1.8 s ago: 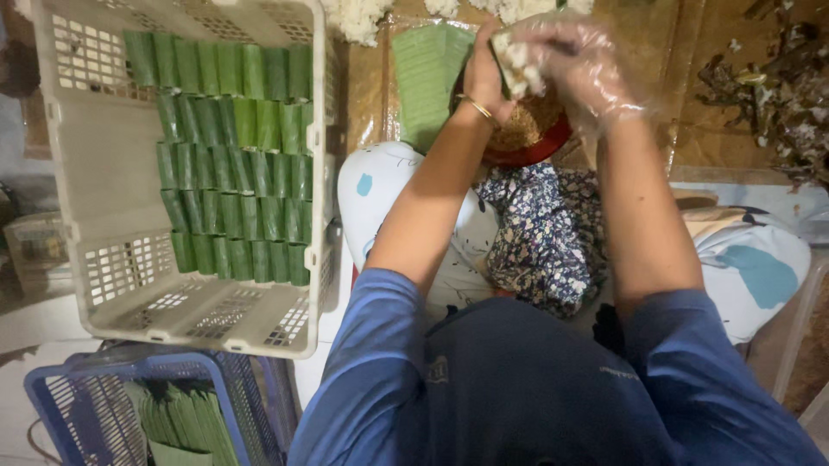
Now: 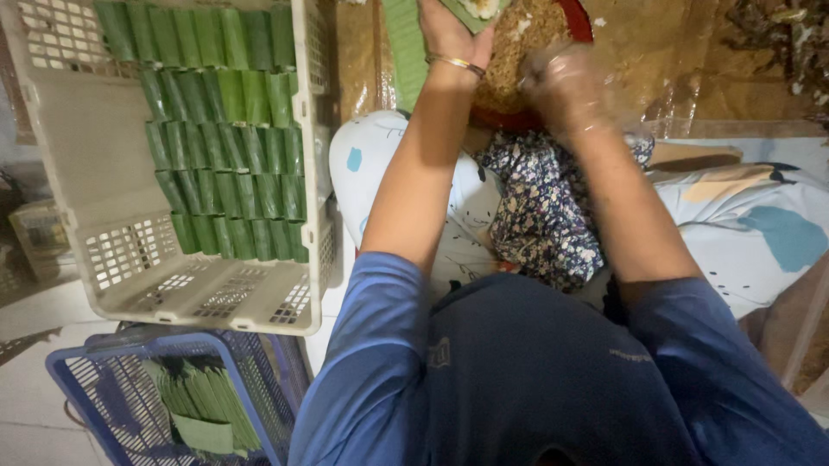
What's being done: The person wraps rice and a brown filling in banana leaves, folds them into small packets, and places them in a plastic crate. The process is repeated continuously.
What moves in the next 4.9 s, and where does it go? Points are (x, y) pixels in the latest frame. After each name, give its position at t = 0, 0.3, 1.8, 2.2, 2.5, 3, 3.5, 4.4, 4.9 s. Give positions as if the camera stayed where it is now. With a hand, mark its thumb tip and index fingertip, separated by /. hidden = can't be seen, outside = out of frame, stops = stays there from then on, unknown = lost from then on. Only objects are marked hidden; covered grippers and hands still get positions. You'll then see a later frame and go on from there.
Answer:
banana leaf wrapper: hidden (494, 11) outside outside outside (242, 66) (211, 84) (210, 92) (210, 92)
right hand: (530, 73)/(533, 72) (565, 33)/(563, 15) outside outside (524, 5)/outside outside outside outside outside

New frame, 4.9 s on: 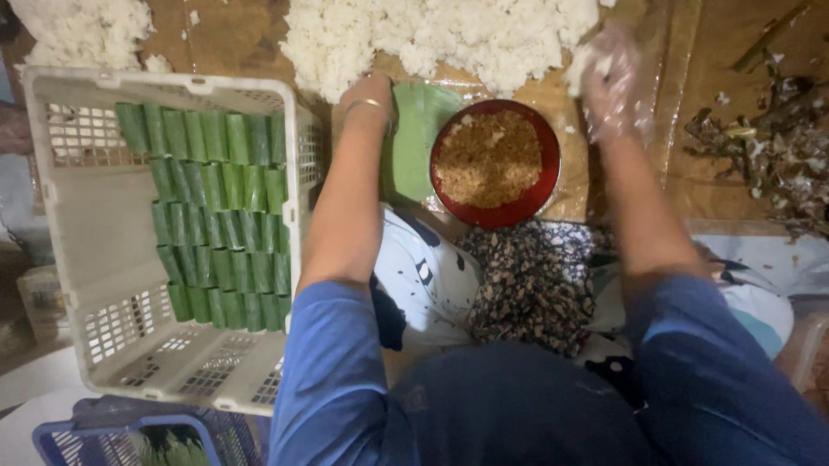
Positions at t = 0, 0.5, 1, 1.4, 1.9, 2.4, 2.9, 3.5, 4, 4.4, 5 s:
banana leaf wrapper: (417, 132) (413, 113) (452, 94) (464, 91) (479, 116) (466, 108) (468, 115) (490, 109) (483, 91) (499, 110) (498, 123)
portion of white rice: (587, 67) (571, 91) (583, 102) (564, 62) (525, 77) (479, 96) (475, 105) (482, 87) (475, 80) (498, 100) (503, 119)
left hand: (384, 108)/(381, 93) (368, 62)/(369, 43) (428, 64)/(435, 52) (445, 75)/(451, 65) (475, 86)/(472, 78) (444, 71)/(474, 59) (428, 67)/(468, 63) (450, 74)/(473, 62) (467, 84)/(466, 57) (482, 90)/(495, 59) (480, 71)/(506, 69)
right hand: (589, 63)/(606, 24) (583, 74)/(590, 58) (577, 108)/(606, 86) (559, 80)/(565, 67) (577, 115)/(584, 92) (500, 112)/(485, 75) (495, 115)/(499, 97) (488, 185)/(503, 171) (502, 146)/(507, 146) (513, 109)/(511, 101) (503, 126)/(494, 107)

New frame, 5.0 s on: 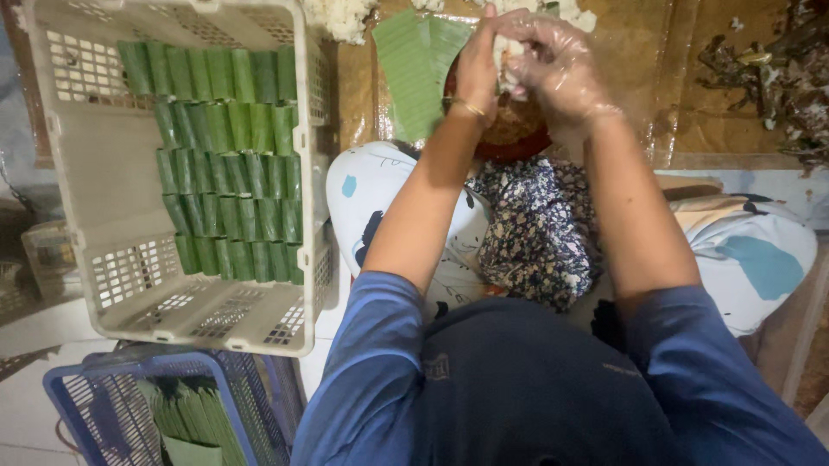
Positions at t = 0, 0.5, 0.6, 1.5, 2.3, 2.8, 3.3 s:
banana leaf wrapper: (508, 54) (503, 46) (502, 44) (491, 27) (502, 1) (510, 20) (246, 103)
left hand: (486, 15)/(512, 16) (493, 12)/(486, 28) (496, 13)/(480, 31) (471, 6)/(491, 15) (498, 14)/outside (507, 7)/(508, 9) (208, 99)/(189, 94)
right hand: (512, 60)/(503, 40) (503, 70)/(494, 57) (500, 64)/(496, 60) (491, 65)/(492, 49) (504, 39)/(504, 11) (504, 38)/(518, 5) (556, 35)/(571, 0)

